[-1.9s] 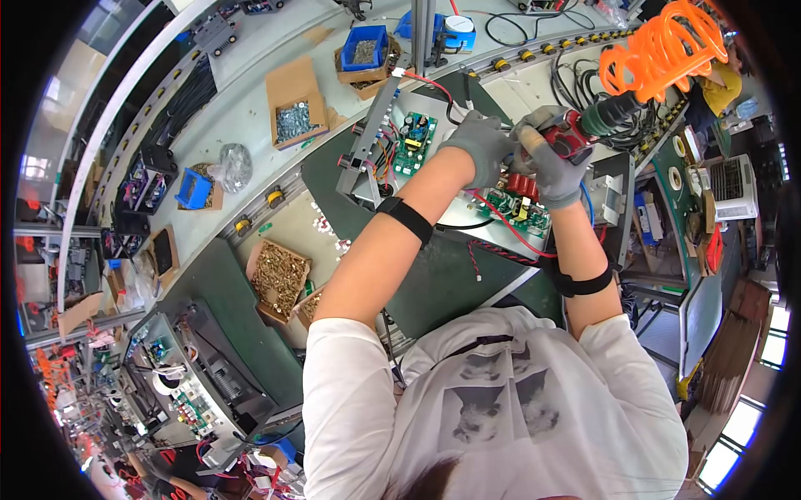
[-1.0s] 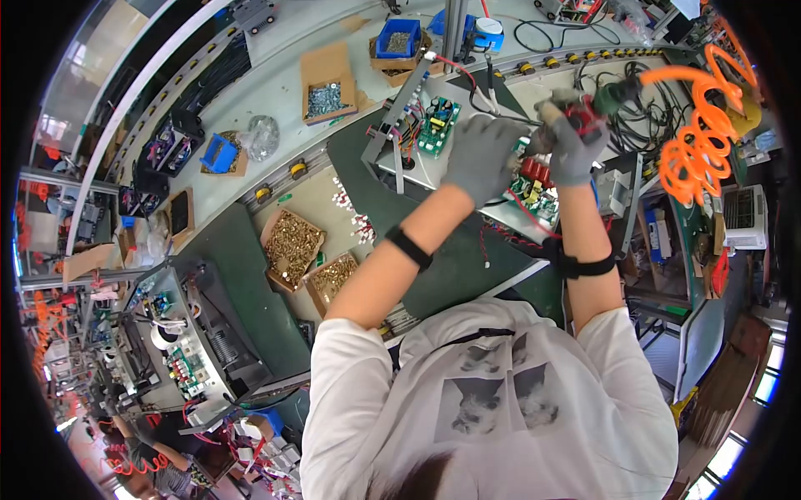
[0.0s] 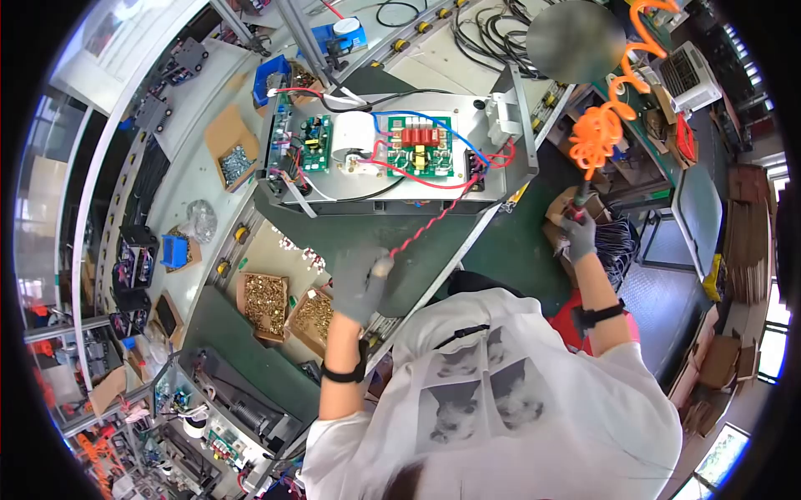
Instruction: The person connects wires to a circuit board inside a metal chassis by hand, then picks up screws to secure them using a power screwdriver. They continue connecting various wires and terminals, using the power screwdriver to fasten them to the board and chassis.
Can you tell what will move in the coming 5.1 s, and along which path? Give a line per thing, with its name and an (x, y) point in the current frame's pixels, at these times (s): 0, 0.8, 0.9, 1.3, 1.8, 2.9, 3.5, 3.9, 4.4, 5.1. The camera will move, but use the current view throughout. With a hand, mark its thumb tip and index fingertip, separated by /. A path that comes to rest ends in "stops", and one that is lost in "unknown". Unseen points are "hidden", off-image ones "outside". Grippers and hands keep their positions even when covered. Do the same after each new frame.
red pneumatic screwdriver with orange coiled hose: (579, 207) (527, 200) (530, 203) (525, 205) (514, 217) hidden hidden hidden hidden hidden
twisted red and black wire with white connector: (432, 222) (411, 141) (402, 145) (402, 145) (402, 145) hidden hidden hidden hidden hidden
gray flat ribbon cable: (297, 195) (297, 195) (297, 195) (297, 195) (297, 195) (309, 206) (301, 203) (304, 201) stops
left hand: (385, 257)/(381, 250) (383, 121)/(398, 106) (388, 145)/(398, 129) (397, 250)/(393, 235) (388, 284)/(373, 276) (321, 227)/(314, 220) (320, 229)/(314, 220) (335, 230)/(323, 221) stops
right hand: (554, 217)/(563, 203) (514, 211)/(519, 197) (517, 214)/(522, 201) (512, 213)/(518, 201) (505, 237)/(508, 231) (390, 218)/(371, 205) (437, 212)/(439, 186) (432, 184)/(438, 165) (428, 188)/(431, 162) (342, 222)/(338, 209)

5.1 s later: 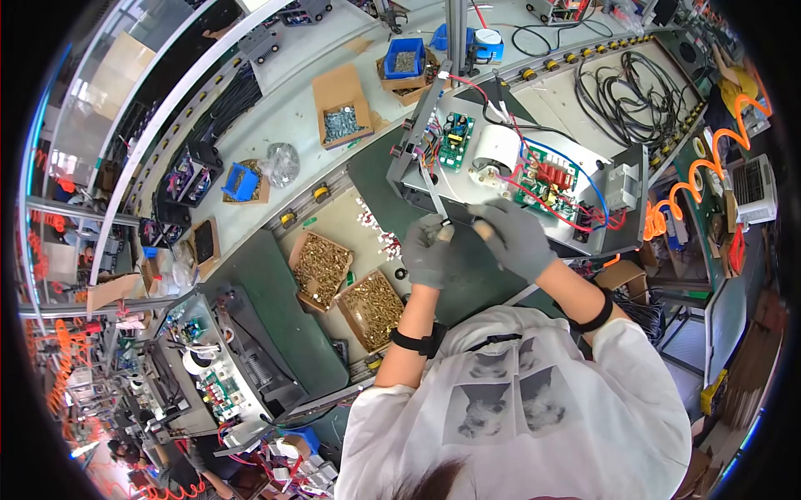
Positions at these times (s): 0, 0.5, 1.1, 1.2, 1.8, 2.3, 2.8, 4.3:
metal chassis with circuit boards: (519, 172) (519, 172) (519, 172) (519, 172) (519, 172) (519, 172) (519, 172) (579, 151)
dark green work pallet: (483, 221) (483, 221) (483, 221) (483, 221) (483, 221) (483, 221) (483, 221) (542, 194)
gray flat ribbon cable: (434, 194) (425, 184) (441, 142) (443, 143) (443, 145) (442, 147) hidden hidden
left hand: (450, 229)/(437, 217) (446, 201)/(425, 199) (489, 187)/(475, 163) (490, 191)/(476, 165) (488, 187)/(471, 166) (469, 189)/(459, 174) (446, 182)/(433, 160) (420, 251)/(413, 239)
right hand: (481, 226)/(478, 213) (448, 195)/(444, 190) (439, 142)/(436, 133) (445, 146)/(440, 139) (443, 145)/(440, 139) (451, 140)/(442, 138) (440, 165)/(442, 153) (675, 186)/(685, 167)

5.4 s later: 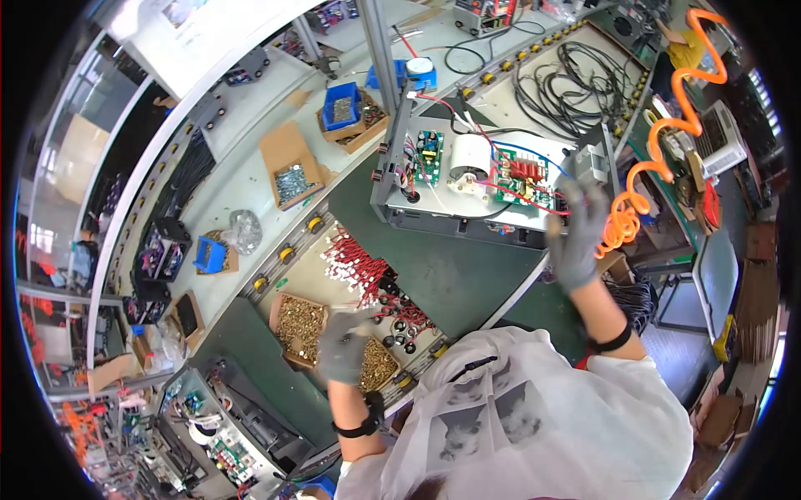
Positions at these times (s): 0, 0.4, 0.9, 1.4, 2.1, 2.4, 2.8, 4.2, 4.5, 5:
metal chassis with circuit boards: (494, 177) (474, 194) stops
dark green work pallet: (479, 225) (449, 243) stops
twisted red and black wire with white connectors: (372, 306) (427, 293) (418, 280) (448, 200) (451, 198) (451, 198) (452, 200) (420, 190) (451, 206) (458, 203)
left hand: (368, 323)/(366, 313) (422, 309)/(418, 292) (405, 293)/(387, 281) (441, 227)/(411, 207) (446, 226)/(415, 204) (447, 227)/(416, 205) (449, 227)/(418, 205) (443, 232)/(416, 208) (468, 291)/(451, 268) (470, 294)/(469, 281)
right hand: (562, 214)/(568, 181) (443, 291)/(436, 280) (414, 287)/(409, 279) (390, 195)/(393, 188) (393, 192)/(395, 180) (393, 188)/(395, 179) (394, 188)/(397, 179) (426, 212)/(436, 205) (500, 248)/(492, 255) (487, 248)/(477, 244)

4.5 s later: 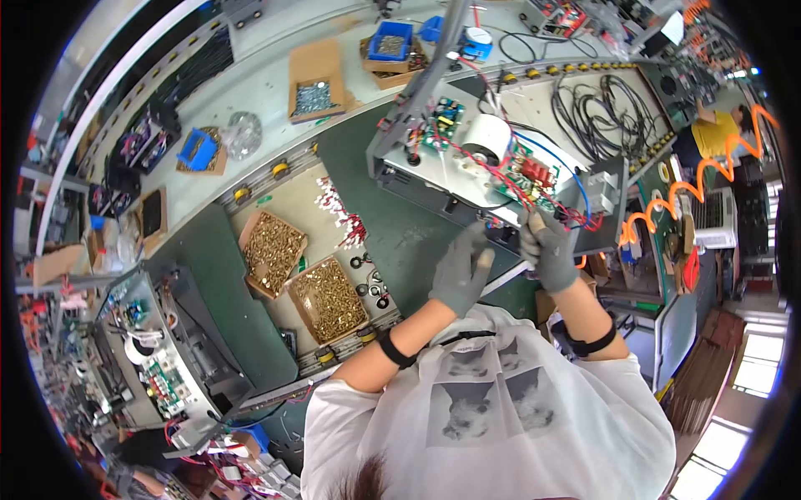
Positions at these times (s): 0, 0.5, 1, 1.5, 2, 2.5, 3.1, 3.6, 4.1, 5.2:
metal chassis with circuit boards: (503, 169) (503, 169) (503, 169) (503, 169) (503, 169) (503, 169) (503, 169) (503, 169) (500, 173) (475, 185)
twisted red and black wire with white connectors: (486, 166) (489, 167) (488, 171) (485, 149) (486, 140) (487, 132) (485, 135) (489, 141) (469, 150) (480, 125)
left hand: (485, 253)/(474, 224) (483, 257)/(484, 244) (491, 248)/(497, 252) (504, 214)/(510, 199) (497, 219)/(500, 201) (498, 218)/(500, 204) (497, 221)/(501, 203) (497, 220)/(499, 204) (479, 204)/(456, 198) (420, 254)/(425, 270)
right hand: (533, 218)/(522, 223) (521, 214)/(511, 207) (504, 254)/(504, 241) (538, 202)/(539, 195) (529, 201)/(532, 194) (533, 199)/(533, 193) (530, 201)/(531, 195) (541, 205)/(533, 200) (613, 160)/(609, 147) (525, 146)/(516, 155)

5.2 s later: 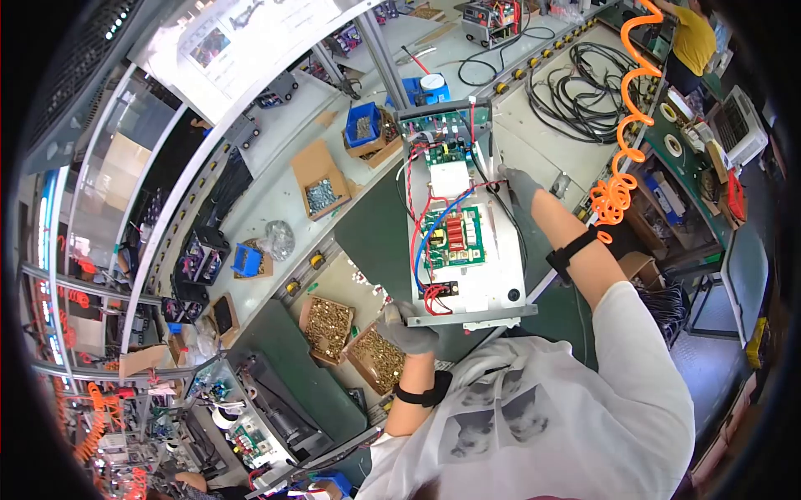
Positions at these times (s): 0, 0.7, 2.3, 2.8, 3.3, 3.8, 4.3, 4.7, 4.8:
metal chassis with circuit boards: (461, 225) (442, 228) stops
twisted red and black wire with white connector: (486, 186) (486, 236) (483, 226) stops
twisted red and black wire with white connectors: (408, 187) (425, 156) stops
black sleeved cable: (516, 229) (516, 229) (484, 292) (425, 313) (419, 313) (423, 312) (416, 306) stops
left hand: (393, 304)/(407, 315) (314, 229)/(327, 232) (452, 307)/(447, 309) (440, 330)/(420, 308) (441, 332)/(419, 306) (445, 330)/(420, 308) (430, 315)/(401, 300) (422, 315)/(407, 306) (415, 313)/(405, 302)
right hand: (498, 169)/(495, 181) (500, 259)/(503, 255) (537, 266)/(532, 259) (427, 315)/(416, 306) (423, 314)/(412, 304) (424, 309)/(418, 308) (430, 287)/(414, 292) (453, 343)/(438, 337) (453, 346)/(438, 336)

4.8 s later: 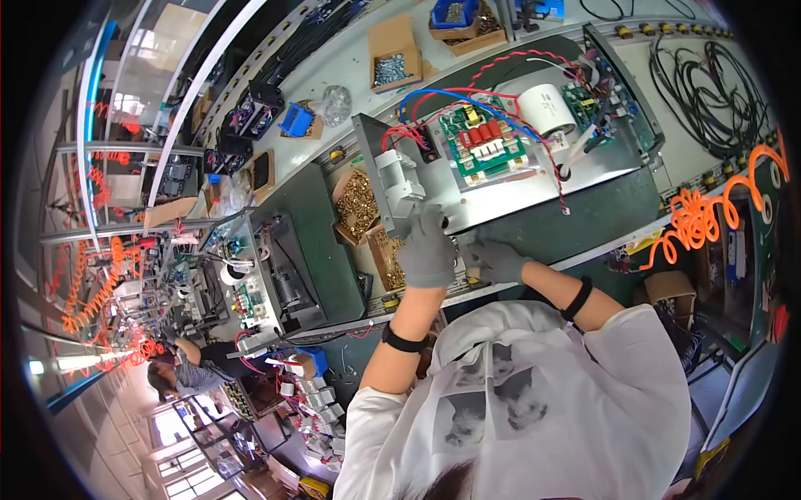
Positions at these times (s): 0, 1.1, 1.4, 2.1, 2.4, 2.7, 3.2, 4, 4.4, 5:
black sleeved cable: (443, 221) (473, 179) (502, 192) (522, 173) (506, 153) (504, 177) (520, 184) (523, 183) stops
bunch of white wires with black sleeved ends: (583, 140) (583, 140) (581, 141) (577, 143) (575, 144) (577, 210) (569, 223) (573, 231) stops
left hand: (440, 228)/(433, 214) (472, 212)/(472, 197) (480, 239)/(484, 211) (517, 184)/(527, 166) (570, 186)/(567, 160) (585, 215)/(577, 195) (578, 217)/(572, 207) stops
right hand: (471, 276)/(461, 258) (553, 166)/(563, 163) (589, 135)/(593, 123) (583, 153)/(568, 141) (591, 86)/(586, 79) (617, 102)/(615, 98) (622, 142)/(619, 123) (612, 138)/(602, 129) (619, 142)/(607, 129) (609, 133)/(607, 127)

